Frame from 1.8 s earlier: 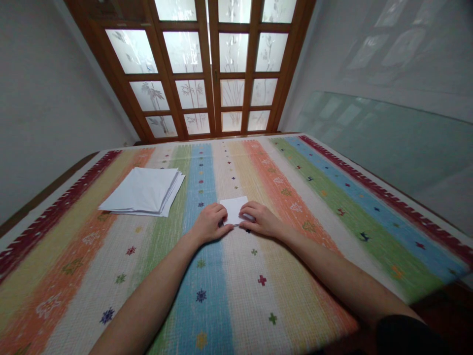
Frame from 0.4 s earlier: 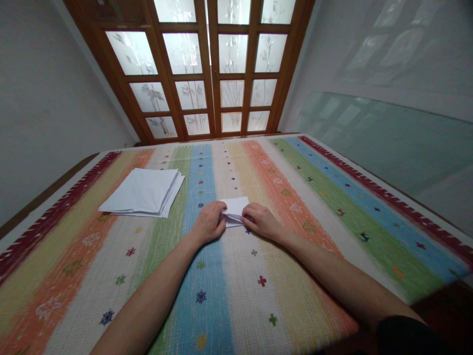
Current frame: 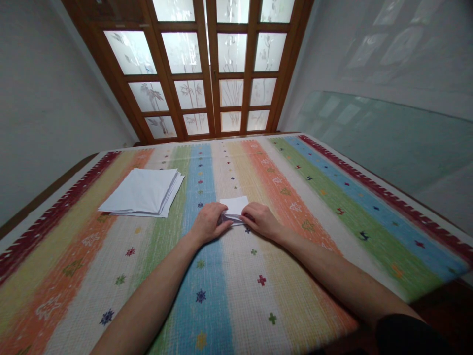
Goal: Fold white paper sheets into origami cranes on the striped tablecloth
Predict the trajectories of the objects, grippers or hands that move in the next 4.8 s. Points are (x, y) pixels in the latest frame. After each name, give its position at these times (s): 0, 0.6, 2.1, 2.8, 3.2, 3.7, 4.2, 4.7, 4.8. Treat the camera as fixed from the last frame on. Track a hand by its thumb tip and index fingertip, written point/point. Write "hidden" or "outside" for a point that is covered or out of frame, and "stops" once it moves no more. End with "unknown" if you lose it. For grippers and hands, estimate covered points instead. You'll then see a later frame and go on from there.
left hand: (230, 221)/(227, 213) (225, 221)/(229, 217) (233, 229)/(226, 191) (233, 209)/(224, 193) (235, 212)/(225, 194) (224, 224)/(236, 219) (230, 208)/(226, 206) (232, 201)/(234, 176) (231, 200)/(231, 179)
right hand: (241, 217)/(243, 219) (249, 216)/(243, 210) (238, 218)/(229, 210) (239, 222)/(242, 222) (240, 217)/(245, 223) (240, 220)/(242, 221) (240, 215)/(243, 221) stops

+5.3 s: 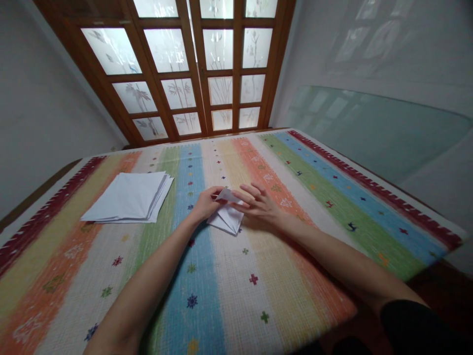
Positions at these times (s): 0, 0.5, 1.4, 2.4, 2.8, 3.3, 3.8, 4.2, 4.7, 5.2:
folded white origami paper: (226, 213) (226, 213) (226, 212) (230, 216) (226, 207) (223, 225) (224, 231) (224, 234) (227, 241) (231, 236)
left hand: (225, 200)/(228, 192) (215, 203)/(217, 194) (223, 226)/(224, 223) (225, 226)/(229, 220) (223, 225)/(228, 221) (219, 200)/(219, 195) (217, 198)/(220, 197) (218, 200)/(219, 204) (223, 234)/(228, 229) (223, 237)/(227, 219)
right hand: (242, 207)/(228, 205) (237, 214)/(228, 221) (240, 206)/(224, 214) (221, 202)/(211, 209) (229, 196)/(225, 194) (226, 204)/(226, 207) (223, 199)/(223, 199) (221, 211)/(223, 210) (232, 233)/(229, 236) (247, 280)/(231, 271)

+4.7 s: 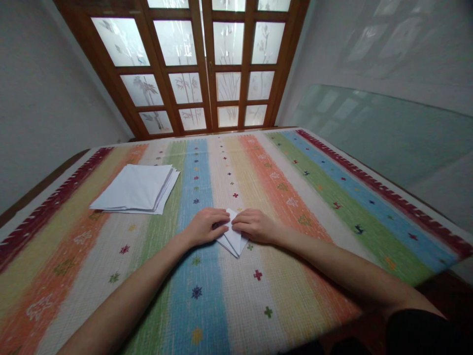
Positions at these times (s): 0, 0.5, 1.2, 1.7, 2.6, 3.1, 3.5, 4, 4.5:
folded white origami paper: (231, 236) (236, 231) (236, 230) (232, 200) (233, 203) (229, 203) (232, 206) (234, 202) (237, 199)
left hand: (229, 229)/(233, 224) (227, 232)/(232, 214) (232, 235)/(228, 203) (215, 209)/(218, 189) (237, 221)/(224, 189) (236, 219)/(224, 186) (233, 220)/(241, 212) (230, 210)/(227, 210) (230, 201)/(231, 202)
right hand: (238, 228)/(234, 231) (250, 275)/(234, 265) (242, 224)/(238, 207) (225, 230)/(225, 229) (238, 212)/(235, 215) unknown

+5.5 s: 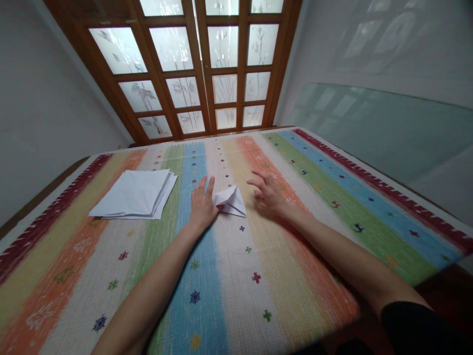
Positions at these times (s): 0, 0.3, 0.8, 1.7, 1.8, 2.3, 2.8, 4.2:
folded white origami paper: (230, 201) (230, 203) (225, 204) (225, 203) (224, 202) (221, 204) (219, 205) (223, 216)
left hand: (225, 202)/(212, 177) (227, 201)/(212, 176) (225, 202)/(208, 177) (224, 224)/(223, 218) (223, 221)/(221, 220) (215, 212)/(219, 206) (216, 209)/(217, 207) (213, 199)/(215, 202)
right hand: (253, 193)/(245, 186) (245, 201)/(235, 203) (237, 208)/(224, 210) (234, 216)/(230, 223) (233, 214)/(230, 222) (227, 205)/(215, 209) (222, 200)/(219, 200) (227, 200)/(227, 203)

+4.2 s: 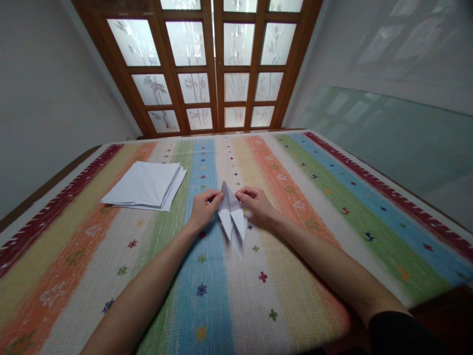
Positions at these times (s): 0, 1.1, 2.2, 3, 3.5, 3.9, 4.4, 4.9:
folded white origami paper: (231, 213) (238, 231) (240, 235) (226, 233) (229, 219) (230, 221) (233, 218) (234, 217)
left hand: (222, 195)/(224, 199) (231, 201)/(231, 209) (234, 200)/(232, 205) (227, 195)/(228, 199) (217, 192)/(231, 196) (230, 211)/(234, 212) (230, 216)/(235, 208) (234, 223)/(236, 205)
right hand: (237, 197)/(236, 200) (234, 193)/(236, 196) (233, 196)/(235, 198) (230, 205)/(233, 206) (236, 202)/(233, 204) (236, 219)/(233, 219) (231, 236)/(232, 236) (237, 247)/(232, 248)

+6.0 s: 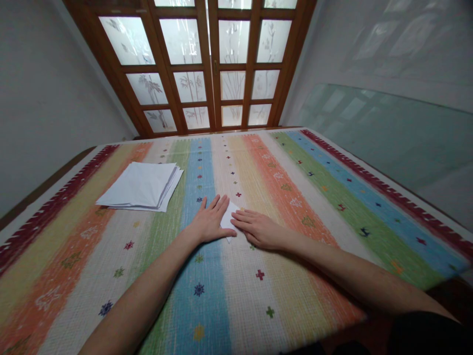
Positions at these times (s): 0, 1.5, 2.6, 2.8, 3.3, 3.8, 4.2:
left hand: (236, 233)/(230, 201) (231, 246)/(233, 236) (218, 213)/(216, 216) (218, 211)/(215, 214) (218, 208)/(213, 214) (219, 210)/(224, 205) (216, 209)/(220, 201)
right hand: (243, 233)/(230, 224) (240, 215)/(236, 206) (235, 210)/(236, 212) (234, 207)/(237, 211) (233, 205)/(236, 206) (236, 207)/(241, 206) (235, 219)/(229, 219)

